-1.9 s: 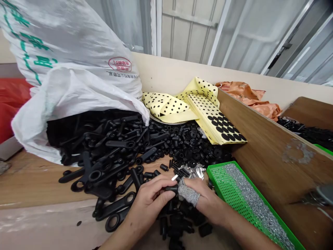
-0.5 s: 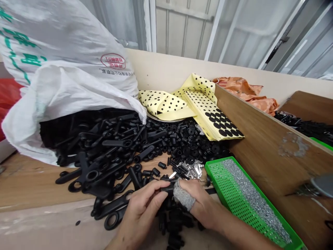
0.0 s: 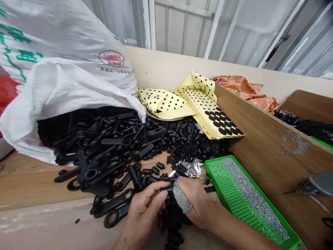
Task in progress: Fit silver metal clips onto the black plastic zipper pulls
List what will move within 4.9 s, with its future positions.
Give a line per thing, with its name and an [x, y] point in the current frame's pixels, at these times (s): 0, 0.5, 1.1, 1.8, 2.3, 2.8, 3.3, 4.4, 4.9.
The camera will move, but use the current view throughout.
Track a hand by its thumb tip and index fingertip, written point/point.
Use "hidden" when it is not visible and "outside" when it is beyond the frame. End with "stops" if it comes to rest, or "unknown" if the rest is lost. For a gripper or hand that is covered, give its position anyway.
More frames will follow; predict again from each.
left hand: [166, 192]/[170, 187] [168, 186]/[172, 187] [166, 201]/[173, 192] [162, 168]/[166, 166] [151, 159]/[153, 157] [144, 160]/[145, 162] [145, 156]/[148, 158] [153, 148]/[158, 152] [165, 159]/[170, 159]
right hand: [179, 198]/[181, 202] [180, 199]/[180, 201] [180, 190]/[180, 199] [178, 163]/[175, 164] [166, 161]/[164, 161] [168, 165]/[164, 160] [173, 158]/[168, 157] [182, 161]/[177, 163] [183, 167]/[180, 169]

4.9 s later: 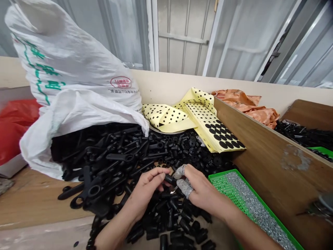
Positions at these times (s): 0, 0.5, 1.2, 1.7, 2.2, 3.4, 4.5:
small black plastic pull: [171, 180] [175, 195] [176, 214] [175, 223] [177, 225] hidden hidden
left hand: [167, 175]/[172, 175] [175, 191]/[178, 190] [174, 213]/[176, 208] [173, 228]/[179, 221] [175, 227]/[179, 223] [160, 189]/[164, 188] [148, 178]/[153, 181]
right hand: [185, 183]/[182, 186] [190, 200]/[187, 204] [193, 227]/[185, 228] [187, 228]/[187, 240] [188, 241]/[190, 243] [185, 183]/[180, 183] [179, 178]/[178, 178]

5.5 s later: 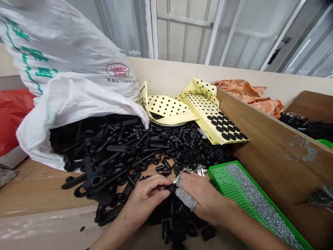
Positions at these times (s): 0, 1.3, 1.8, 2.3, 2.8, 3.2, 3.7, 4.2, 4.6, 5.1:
small black plastic pull: [171, 188] [176, 204] [175, 204] [174, 204] [176, 204] [179, 208] [173, 204] [175, 204] [173, 208] [175, 209]
left hand: [168, 191]/[172, 187] [167, 210]/[176, 202] [171, 208]/[177, 205] [170, 210]/[176, 205] [174, 202]/[176, 201] [172, 213]/[180, 209] [171, 211]/[176, 201] [172, 202]/[174, 197] [174, 209]/[177, 202] [173, 211]/[177, 206]
right hand: [189, 196]/[182, 198] [185, 202]/[186, 215] [186, 220]/[188, 220] [186, 210]/[189, 215] [190, 215]/[187, 215] [186, 208]/[191, 220] [184, 206]/[187, 217] [189, 215]/[185, 218] [186, 218]/[188, 226] [185, 222]/[190, 226]

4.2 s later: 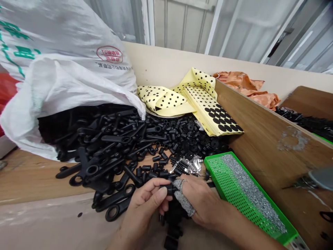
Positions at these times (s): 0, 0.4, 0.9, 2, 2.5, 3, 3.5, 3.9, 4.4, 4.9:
small black plastic pull: hidden hidden hidden [162, 173] [163, 188] hidden hidden hidden hidden hidden
left hand: [168, 188]/[170, 184] [170, 194]/[172, 188] [168, 197]/[173, 192] [162, 175]/[164, 171] [163, 190]/[166, 188] [151, 170]/[154, 168] [171, 163]/[174, 168] [180, 158]/[181, 163] [178, 162]/[179, 167] [181, 155]/[180, 156]
right hand: [184, 199]/[181, 202] [181, 202]/[183, 209] [180, 206]/[185, 209] [181, 179]/[174, 178] [181, 197]/[175, 195] [193, 165]/[189, 164] [190, 167]/[187, 163] [191, 159]/[189, 163] [190, 164]/[192, 166] [206, 168]/[199, 167]

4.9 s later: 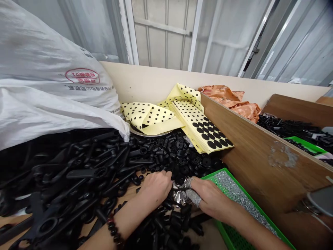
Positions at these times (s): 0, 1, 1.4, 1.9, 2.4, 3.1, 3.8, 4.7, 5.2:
small black plastic pull: hidden [170, 208] [164, 235] [162, 239] outside outside outside outside outside
left hand: [170, 183]/[170, 183] [170, 214]/[171, 211] [163, 237]/[164, 233] [159, 245]/[161, 240] [156, 248]/outside outside outside outside outside
right hand: [201, 197]/[192, 198] [194, 213]/[184, 215] [188, 247]/outside outside outside outside outside outside outside

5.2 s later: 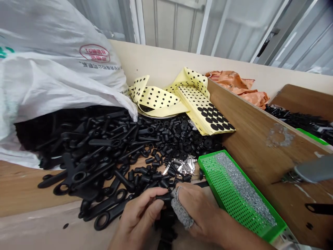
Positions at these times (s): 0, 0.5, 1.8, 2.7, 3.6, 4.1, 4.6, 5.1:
small black plastic pull: [166, 199] [170, 204] [166, 189] hidden hidden hidden hidden hidden
small black plastic pull: hidden hidden hidden hidden hidden [171, 155] [171, 170] [172, 180]
left hand: [160, 202]/[169, 194] [159, 211]/[170, 203] [166, 191]/[166, 187] [144, 161]/[147, 163] [166, 146]/[165, 148] [171, 156]/[176, 154] [172, 173]/[176, 170] [170, 183]/[177, 176]
right hand: [179, 216]/[182, 215] [180, 205]/[180, 213] [180, 190]/[176, 194] [184, 168]/[179, 167] [196, 163]/[188, 160] [190, 161]/[184, 163] [191, 178]/[180, 176] [186, 188]/[180, 188]

